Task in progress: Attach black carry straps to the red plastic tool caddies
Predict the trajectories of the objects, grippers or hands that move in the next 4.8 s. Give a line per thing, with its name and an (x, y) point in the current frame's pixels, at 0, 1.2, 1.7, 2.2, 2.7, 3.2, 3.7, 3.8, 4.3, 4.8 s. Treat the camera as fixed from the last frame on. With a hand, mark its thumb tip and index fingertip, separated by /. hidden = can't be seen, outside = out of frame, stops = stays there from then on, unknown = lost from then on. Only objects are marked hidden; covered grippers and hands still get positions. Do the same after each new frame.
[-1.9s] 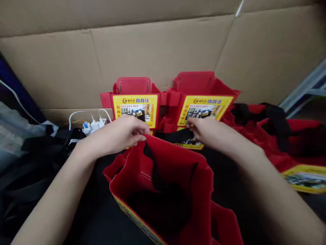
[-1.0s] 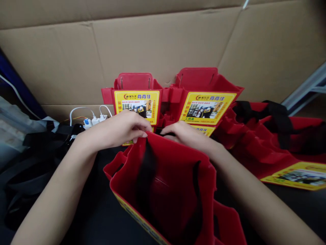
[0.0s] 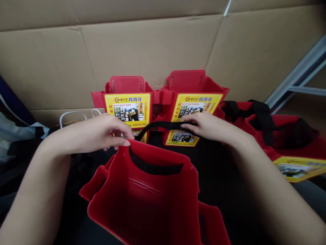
black carry strap: (160, 125) (173, 124) (132, 112) (147, 140) (143, 114) (168, 128) (147, 121) (148, 121) (148, 116) (159, 126)
left hand: (130, 142)/(134, 142) (134, 131)/(139, 119) (122, 107)/(122, 108) (133, 132)/(131, 137) (132, 114)/(132, 113) (161, 150)/(154, 147) (158, 127)/(151, 134) (159, 129)/(153, 135) (155, 120)/(150, 129) (153, 120)/(155, 126)
right hand: (182, 126)/(177, 126) (184, 119)/(179, 117) unknown

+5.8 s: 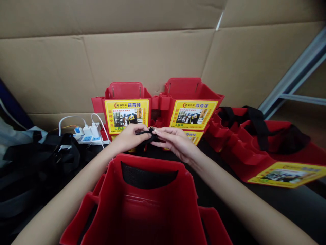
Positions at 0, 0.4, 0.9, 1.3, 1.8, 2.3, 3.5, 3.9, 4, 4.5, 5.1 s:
black carry strap: (150, 135) (150, 137) (152, 134) (152, 135) (158, 130) (172, 146) (171, 137) (155, 137) (160, 144) (196, 114) (169, 122)
left hand: (152, 135)/(149, 138) (152, 133)/(148, 139) (156, 134)/(155, 125) (154, 133)/(152, 132) (155, 137)/(150, 135) (154, 138)/(150, 138) (157, 141)/(152, 141) (156, 143)/(153, 140) (156, 144)/(151, 143) (145, 147)/(141, 143) (153, 147)/(144, 142)
right hand: (156, 132)/(153, 130) (157, 132)/(155, 131) (157, 132)/(164, 127) (155, 133)/(159, 127) (168, 121)/(174, 123) (181, 112)/(180, 118) (166, 141)/(162, 141) (164, 133)/(159, 136) (161, 135)/(158, 134) (218, 97)/(210, 96) (183, 111)/(191, 113)

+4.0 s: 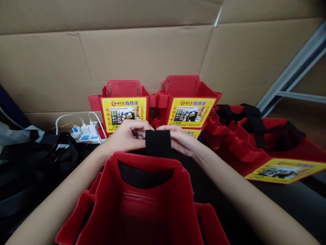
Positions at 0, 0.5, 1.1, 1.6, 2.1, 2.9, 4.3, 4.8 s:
black carry strap: (158, 142) (193, 112) (167, 120) (156, 137) (156, 111) (154, 142) (149, 138) (154, 138)
left hand: (153, 142)/(148, 141) (142, 145)/(138, 141) (150, 145)/(141, 140) (148, 140)/(150, 139) (145, 141)/(145, 140) (150, 145)/(150, 142) (153, 144)/(151, 140) (152, 137)/(148, 137)
right hand: (159, 133)/(156, 131) (215, 94)/(208, 93) (180, 108)/(189, 111) (166, 122)/(163, 119) (199, 105)/(191, 98) (153, 143)/(155, 145) (151, 141)/(150, 134) (148, 149)/(149, 132)

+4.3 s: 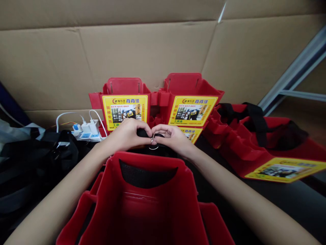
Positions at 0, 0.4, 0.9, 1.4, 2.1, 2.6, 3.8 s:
black carry strap: (150, 136) (155, 136) (150, 132) (148, 133) (152, 137) (149, 146) (157, 117)
left hand: (154, 142)/(152, 138) (153, 135)/(149, 135) (142, 130)/(139, 131) (115, 138)/(113, 137) (148, 139)/(146, 142) (144, 150)/(142, 149) (129, 117)/(126, 116)
right hand: (152, 139)/(151, 132) (149, 147)/(150, 130) (156, 139)/(157, 129) (163, 136)/(162, 125) (160, 143)/(157, 133) (159, 145)/(155, 141) (179, 124)/(176, 126)

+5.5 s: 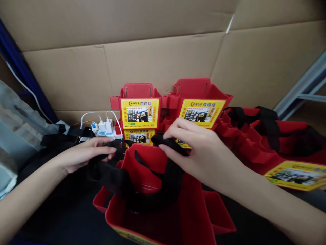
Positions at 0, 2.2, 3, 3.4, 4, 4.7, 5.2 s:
red plastic tool caddy: (160, 197) outside (283, 94) (269, 102) (277, 103) (262, 99) (262, 99)
black carry strap: (148, 199) outside (297, 67) (275, 83) (279, 86) stops
red plastic tool caddy: (199, 104) (199, 104) (199, 104) (199, 104) (199, 104) (201, 98) (184, 163)
left hand: (116, 145)/(121, 142) (157, 189)/(169, 193) (162, 190)/(167, 195) (161, 192)/(167, 195) (158, 191)/(169, 195) (157, 195)/(168, 179) (138, 157)/(142, 147)
right hand: (164, 145)/(165, 145) outside outside/(319, 85) (309, 99)/(299, 100) outside/(323, 93) (218, 102)/(215, 100) (226, 182)/(208, 169)

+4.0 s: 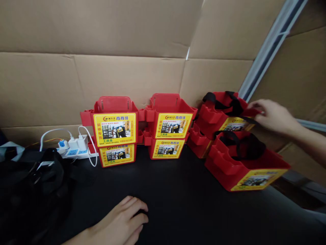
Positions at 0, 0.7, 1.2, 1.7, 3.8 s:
red plastic tool caddy: (225, 116) (215, 119) stops
red plastic tool caddy: (171, 117) (173, 112) (160, 184) (133, 193) (130, 191)
left hand: (138, 219)/(150, 221) (138, 223)/(149, 199) (114, 181)/(120, 166) (97, 168)/(100, 169) (114, 134)/(118, 134)
right hand: (255, 112)/(249, 108) (186, 117)/(184, 114) (199, 199)/(182, 190) (146, 231)/(124, 219) (153, 123)/(147, 120)

